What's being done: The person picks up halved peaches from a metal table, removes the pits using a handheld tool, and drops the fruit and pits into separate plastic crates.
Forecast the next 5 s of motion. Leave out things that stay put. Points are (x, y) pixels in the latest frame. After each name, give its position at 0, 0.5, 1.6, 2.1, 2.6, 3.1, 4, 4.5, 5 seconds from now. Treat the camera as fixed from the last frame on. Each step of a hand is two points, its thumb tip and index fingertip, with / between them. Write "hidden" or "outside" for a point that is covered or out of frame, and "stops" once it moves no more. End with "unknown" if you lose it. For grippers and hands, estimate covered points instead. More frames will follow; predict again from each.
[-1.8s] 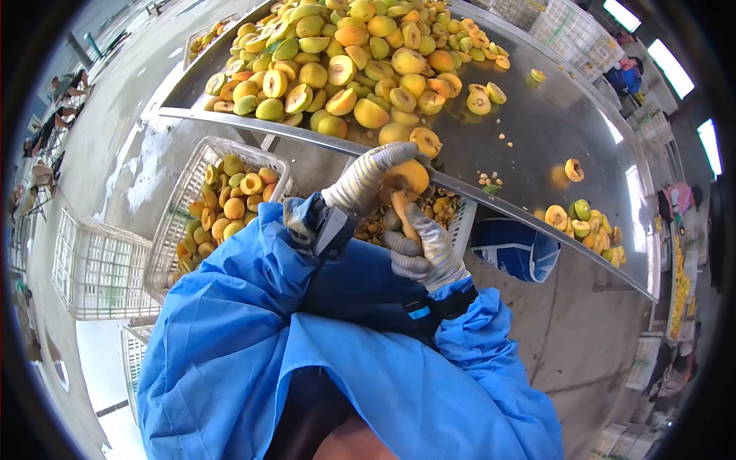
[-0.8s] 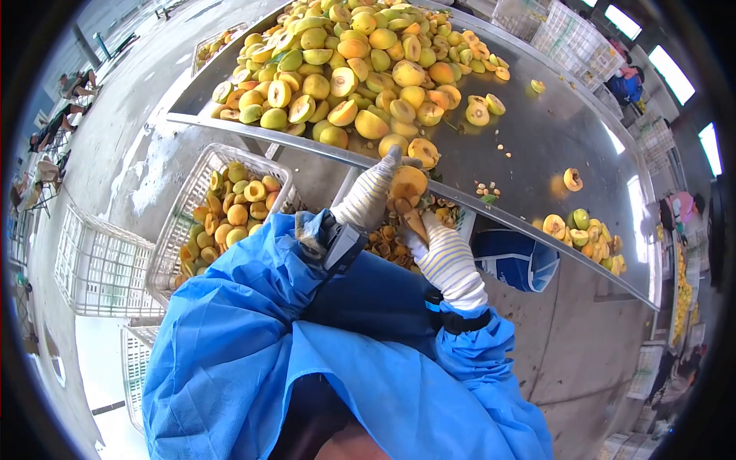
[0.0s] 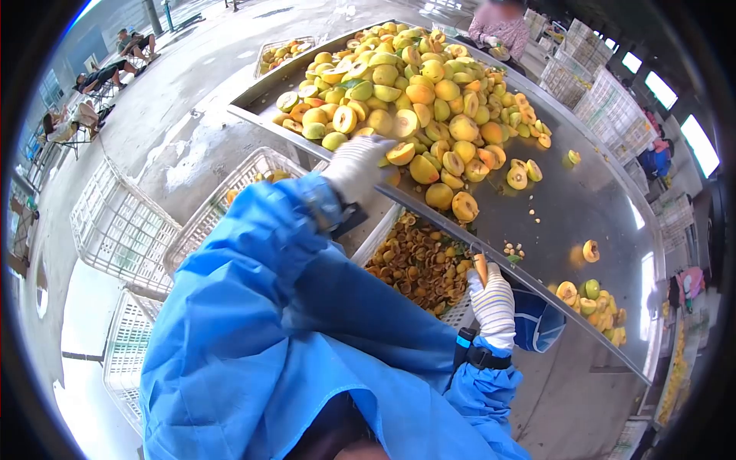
wooden-handled pitting tool: (481, 267) (481, 254) (448, 253) (446, 252) (440, 257) (435, 257) (479, 244) (479, 246) (455, 256)
yellow peach half: (400, 153) (474, 224) (445, 231) (448, 230) (446, 234) (447, 235) (447, 221) (443, 237) (444, 232)
left hand: (392, 169)/(393, 145) (458, 251)/(485, 222) (434, 203)/(455, 211) (447, 214)/(452, 211) (437, 203)/(448, 228) (442, 206)/(451, 223) (434, 198)/(449, 192) (435, 210)/(448, 214) (439, 216)/(453, 210)
right hand: (472, 270)/(486, 270) (497, 245)/(475, 244) (439, 261)/(453, 257) (437, 261)/(448, 256) (432, 266)/(444, 265) (425, 266)/(435, 260) (465, 247)/(465, 242) (461, 248)/(472, 235) (445, 262)/(460, 254)

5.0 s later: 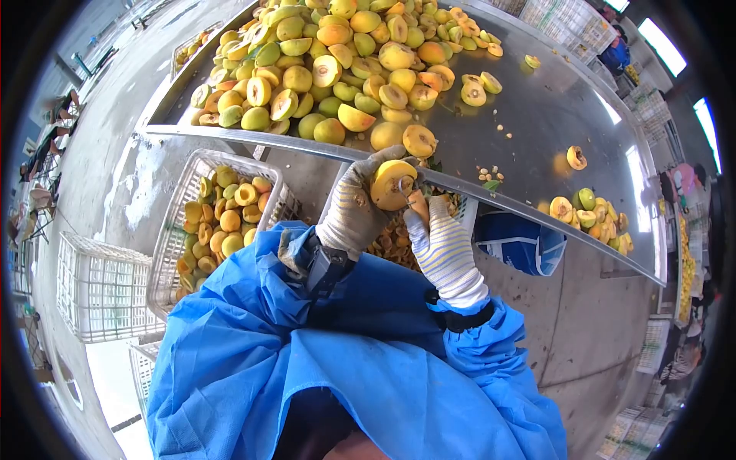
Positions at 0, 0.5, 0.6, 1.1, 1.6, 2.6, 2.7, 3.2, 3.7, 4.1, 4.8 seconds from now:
wooden-handled pitting tool: (419, 205) (404, 218) (404, 217) (403, 210) (407, 220) (445, 222) (441, 208) (452, 209) (447, 201) (440, 199) (421, 206)
yellow-orange peach half: (355, 117) (355, 117) (355, 117) (355, 117) (355, 117) (355, 117) (355, 117) (355, 117) (362, 102) (409, 177) (406, 192)
left hand: (384, 165)/(401, 152) (385, 160)/(404, 160) (392, 160)/(411, 162) (380, 157)/(408, 151) (411, 177)/(424, 165) (366, 143)/(407, 151) (361, 142)/(399, 148) (278, 156)/(262, 127) (375, 131)/(358, 75) (415, 215)/(412, 129) (400, 228)/(419, 155)
right hand: (408, 215)/(425, 200) (409, 211)/(394, 235) (421, 209)/(401, 239) (421, 206)/(399, 231) (424, 210)/(401, 237) (452, 220)/(431, 233) (440, 221)/(435, 221) (442, 221)/(450, 216) (436, 215)/(440, 208) (429, 217)/(438, 197) (411, 222)/(429, 207)

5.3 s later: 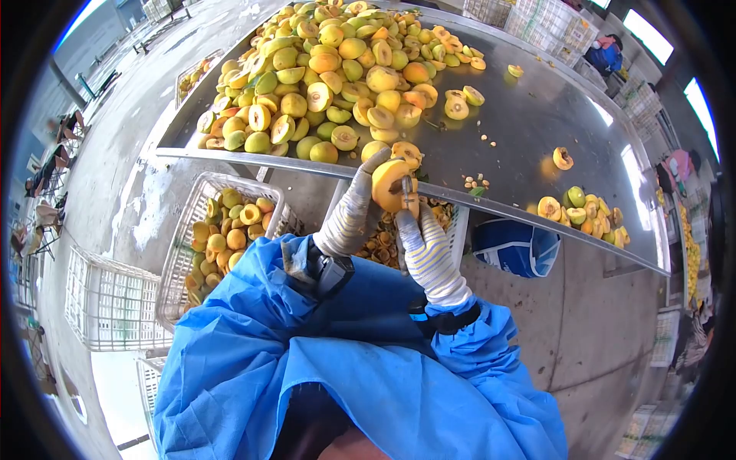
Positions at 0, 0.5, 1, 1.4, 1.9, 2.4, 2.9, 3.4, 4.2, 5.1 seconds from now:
wooden-handled pitting tool: (409, 201) (398, 210) (393, 216) (388, 216) (381, 219) (387, 221) (393, 221) (390, 231) (389, 220) (395, 222)
yellow-orange peach half: (391, 185) (390, 186) (390, 195) (385, 196) (386, 196) (389, 193) (396, 198) (392, 205) (394, 194) (404, 191)
left hand: (363, 175)/(390, 154) (371, 175)/(388, 166) (380, 176)/(396, 176) (376, 171)/(389, 178) (379, 174)/(387, 179) (379, 174)/(389, 176) (389, 182)/(396, 182) (389, 183)/(397, 186) (384, 170)/(399, 172) (394, 187)/(410, 166)
right hand: (401, 215)/(403, 205) (388, 226)/(399, 212) (384, 229)/(390, 215) (381, 228)/(385, 215) (370, 229)/(373, 221) (390, 213)/(386, 242) (385, 224)/(378, 241) (390, 223)/(388, 248) (390, 222)/(382, 235) (404, 220)/(387, 242)

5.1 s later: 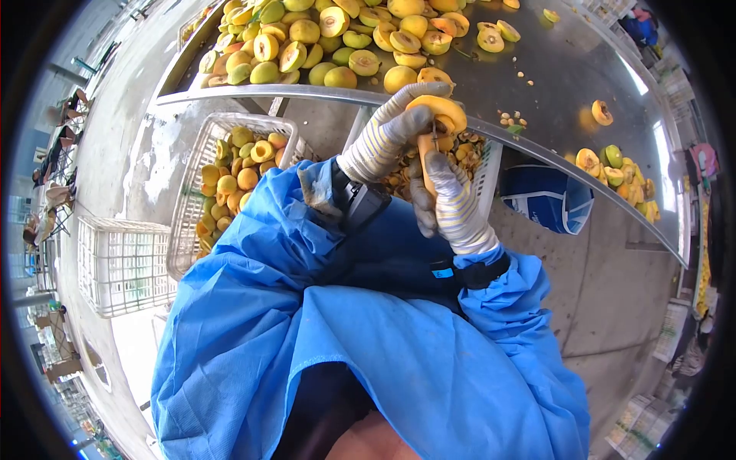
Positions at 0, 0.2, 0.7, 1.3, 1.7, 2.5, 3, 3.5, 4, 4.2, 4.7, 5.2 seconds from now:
wooden-handled pitting tool: (427, 152) (427, 152) (464, 143) (490, 140) (498, 132) (458, 140) (434, 145) (450, 142) (455, 141) (450, 142) (447, 146) (439, 143)
yellow-orange peach half: (438, 115) (435, 116) (403, 98) hidden hidden hidden hidden hidden hidden hidden hidden hidden
yellow peach half with ragged pit: (435, 79) (435, 79) (435, 79) (435, 79) (454, 90) (442, 114) (432, 115) (444, 115) (448, 108) (448, 111) (450, 115) (448, 108)
left hand: (426, 109)/(443, 89) (423, 107)/(444, 89) (377, 76)/(398, 67) (306, 99)/(299, 68) (459, 94)/(444, 66) (420, 82)/(447, 88) (418, 88)/(440, 100) (434, 84)/(454, 85) (450, 105)/(458, 88) (449, 105)/(460, 89) (440, 102)/(460, 91) (430, 90)/(455, 83)
right hand: (437, 149)/(415, 176) (449, 146)/(419, 175) (457, 154)/(459, 153) (480, 147)/(493, 150) (487, 138)/(492, 142) (449, 151)/(468, 142) (422, 163)/(429, 149) (450, 147)/(436, 160) (466, 138)/(450, 170) (459, 141)/(445, 171) (462, 142)/(442, 169) (447, 141)/(425, 166)

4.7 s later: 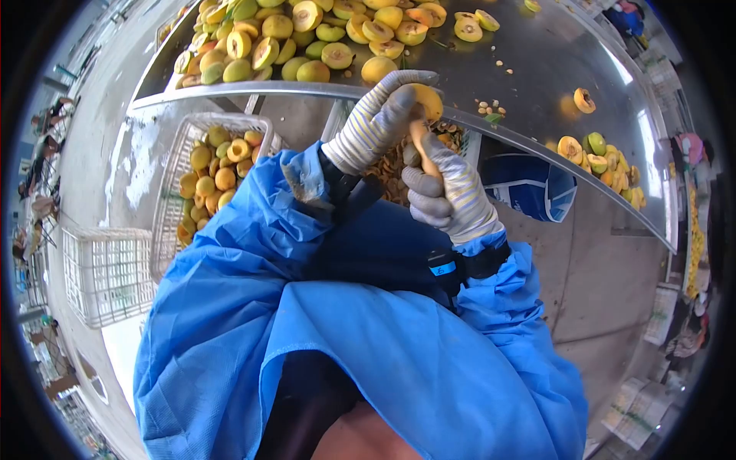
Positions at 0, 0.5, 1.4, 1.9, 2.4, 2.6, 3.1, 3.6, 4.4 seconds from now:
wooden-handled pitting tool: (420, 137) (412, 134) (455, 166) (436, 147) (447, 107) (458, 114) (404, 140) (394, 149) (387, 156)
yellow-green peach half: (265, 54) (265, 54) (265, 54) (321, 71) (423, 119) (420, 112) (382, 111) (388, 122) (390, 128)
left hand: (410, 91)/(434, 79) (400, 80)/(428, 71) (227, 140)/(230, 129) (275, 54)/(264, 49) (418, 140)/(429, 107) (409, 120)/(420, 78) (349, 82)/(389, 78) (377, 91)/(401, 100) (382, 87)/(408, 105)
right hand: (435, 131)/(415, 161) (420, 131)/(398, 158) (450, 180)/(461, 141) (420, 156)/(434, 135) (452, 106)/(427, 104) (453, 121)/(441, 104) (394, 150)/(411, 141) (384, 162)/(391, 147) (406, 150)/(382, 180)

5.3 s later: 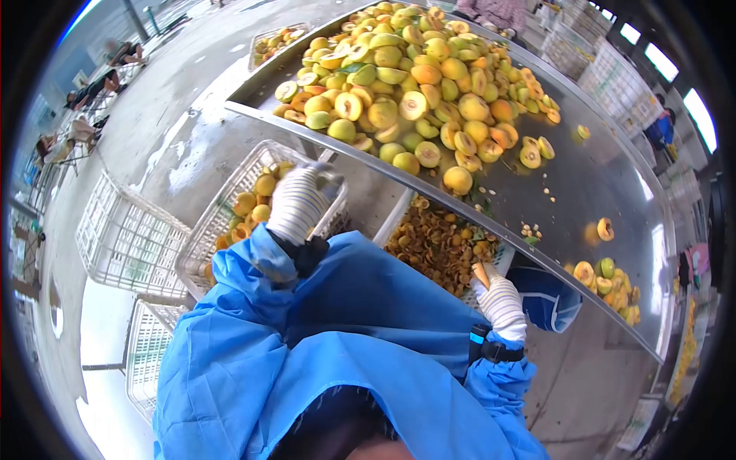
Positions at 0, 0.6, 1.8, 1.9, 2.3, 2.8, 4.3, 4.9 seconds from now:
wooden-handled pitting tool: (481, 275) (476, 269) (454, 257) (450, 259) (457, 254) (447, 261) (483, 269) (482, 253)
green peach half: (342, 130) hidden (451, 235) (448, 237) (455, 231) (451, 238) hidden hidden
pale yellow peach half: (347, 106) (347, 106) (347, 106) (347, 106) (347, 106) (347, 106) (363, 122) (462, 223)
left hand: (342, 181)/(334, 163) (357, 136)/(339, 115) (458, 209)/(468, 224) (458, 210)/(464, 230) (458, 209)/(467, 222) (462, 210)/(465, 230) (371, 130)/(349, 111) (465, 204)/(471, 201)
right hand: (474, 279)/(484, 266) (466, 275)/(477, 264) (444, 265)/(458, 257) (442, 268)/(452, 257) (449, 264)/(444, 262) (454, 265)/(439, 280) (477, 280)/(488, 255) (471, 264)/(480, 254)

